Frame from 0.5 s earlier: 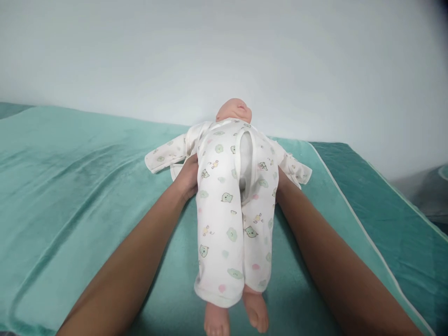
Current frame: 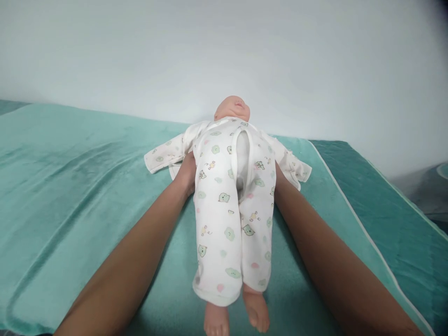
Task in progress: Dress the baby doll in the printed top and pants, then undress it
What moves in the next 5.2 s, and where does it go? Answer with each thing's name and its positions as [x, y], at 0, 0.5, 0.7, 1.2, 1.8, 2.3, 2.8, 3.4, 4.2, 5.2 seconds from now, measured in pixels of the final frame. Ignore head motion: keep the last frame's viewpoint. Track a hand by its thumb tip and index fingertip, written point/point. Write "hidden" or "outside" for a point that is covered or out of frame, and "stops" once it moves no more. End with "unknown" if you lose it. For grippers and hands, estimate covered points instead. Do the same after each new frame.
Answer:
printed baby top: [204, 133] [204, 133] [204, 133] [204, 133] [204, 133] [204, 133] [204, 133] [204, 133] [198, 156] [229, 166]
printed baby pants: [234, 208] [234, 201] [233, 200] [234, 204] [245, 225] [233, 215] [233, 202] [233, 213] [229, 229] [229, 229]
left hand: [210, 155]/[210, 159] [208, 166]/[211, 161] [207, 185]/[209, 187] [209, 264]/[200, 265] [211, 286]/[217, 286] [194, 220]/[202, 207] [220, 194]/[223, 175] [200, 206]/[201, 211] [164, 167]/[161, 172] [224, 121]/[224, 124]
right hand: [254, 153]/[251, 156] [253, 165]/[250, 158] [256, 188]/[255, 179] [258, 280]/[257, 266] [274, 293]/[277, 302] [271, 215]/[260, 208] [248, 201]/[241, 192] [261, 217]/[254, 223] [273, 171]/[277, 172] [241, 126]/[241, 132]

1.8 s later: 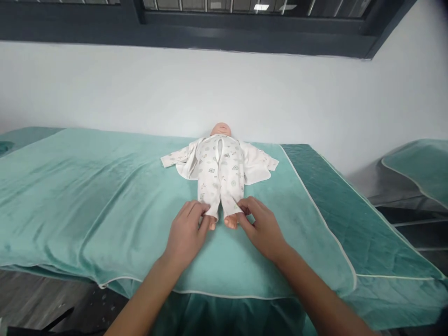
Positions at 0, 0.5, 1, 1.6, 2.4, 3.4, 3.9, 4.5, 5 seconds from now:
printed baby top: [197, 154] [197, 154] [197, 154] [197, 154] [198, 154] [218, 165] stops
printed baby pants: [221, 177] [219, 184] [220, 181] [219, 186] [214, 184] stops
left hand: [206, 215]/[210, 216] [196, 193]/[201, 186] [212, 179]/[214, 167] [199, 186]/[200, 190] [175, 163]/[173, 167] [213, 133]/[213, 135] [221, 130]/[219, 130] [221, 133]/[217, 131] [216, 139]/[218, 138]
right hand: [239, 215]/[240, 217] [245, 188]/[238, 185] [232, 184]/[227, 179] [239, 191]/[236, 195] [238, 156]/[241, 157] [224, 135]/[225, 139] [222, 131]/[221, 134] [219, 137]/[219, 138] [222, 137]/[222, 139]

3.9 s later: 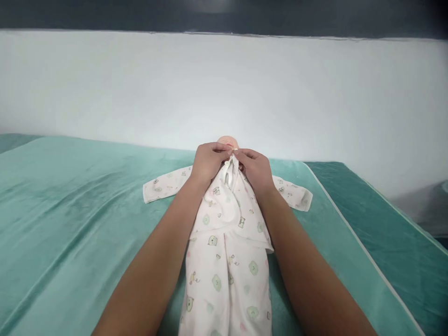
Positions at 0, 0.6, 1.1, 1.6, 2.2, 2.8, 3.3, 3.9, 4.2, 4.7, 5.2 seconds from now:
left hand: [232, 153]/[230, 152] [232, 156]/[226, 152] [225, 163]/[227, 162] [232, 173]/[228, 177] [231, 169]/[227, 174] [231, 169]/[228, 170] [227, 186]/[228, 186] [226, 204]/[223, 207] [231, 198]/[229, 203] [232, 199]/[229, 202] [231, 201]/[231, 196]
right hand: [234, 153]/[232, 156] [229, 162]/[229, 162] [233, 161]/[234, 163] [233, 182]/[235, 182] [234, 171]/[237, 176] [229, 177]/[230, 174] [227, 202]/[239, 205] [234, 195]/[239, 205] [235, 194]/[237, 206] stops

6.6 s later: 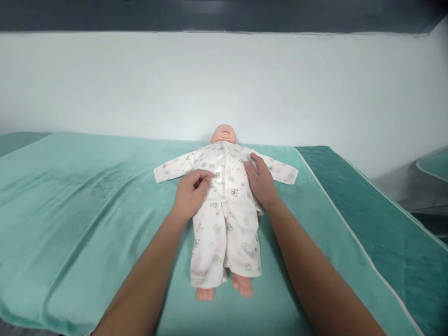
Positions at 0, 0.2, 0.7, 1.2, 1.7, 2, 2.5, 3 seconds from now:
printed baby pants: [225, 240] [225, 240] [225, 240] [225, 240] [225, 240] [225, 240] [224, 246] [224, 251]
left hand: [207, 179]/[213, 179] [201, 200]/[205, 201] [165, 183]/[161, 168] [153, 178]/[157, 165] [182, 207]/[191, 198] [186, 224]/[194, 224] [182, 245]/[192, 244] [180, 242]/[190, 242]
right hand: [246, 163]/[249, 153] [257, 172]/[262, 158] [290, 180]/[286, 172] unknown

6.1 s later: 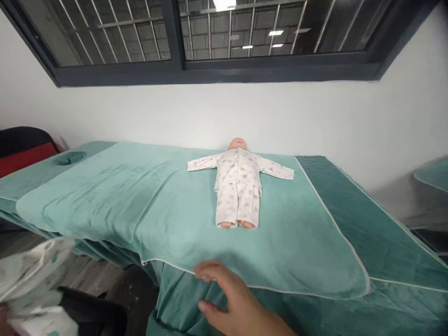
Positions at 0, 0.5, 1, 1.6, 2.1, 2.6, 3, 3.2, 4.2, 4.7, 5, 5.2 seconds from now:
bundle of white baby clothes: hidden [244, 188] [306, 216] [310, 208] stops
right hand: [206, 307]/[193, 277] [227, 202]/[233, 171] [307, 201]/[309, 186] [243, 147]/[241, 146] [243, 149]/[239, 146] [243, 149]/[241, 146] [243, 153]/[241, 148] [244, 156]/[243, 150] [244, 158]/[239, 154] stops

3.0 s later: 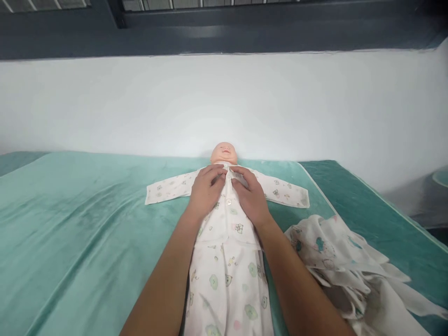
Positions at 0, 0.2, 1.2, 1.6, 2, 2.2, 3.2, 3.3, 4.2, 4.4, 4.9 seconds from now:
left hand: [223, 176]/[231, 174] [224, 184]/[231, 177] [223, 186]/[230, 181] [221, 186]/[232, 180] [220, 185]/[232, 180] [221, 185]/[232, 180] [220, 189]/[233, 179] [220, 189]/[233, 177] [225, 202]/[228, 203] [225, 202]/[229, 201] [227, 203]/[232, 204]
right hand: [236, 179]/[232, 169] [237, 186]/[234, 173] [237, 189]/[229, 184] [232, 187]/[230, 187] [230, 186]/[232, 186] [233, 185]/[233, 187] [237, 185]/[233, 184] [238, 184]/[235, 183] [235, 184]/[226, 182] stops

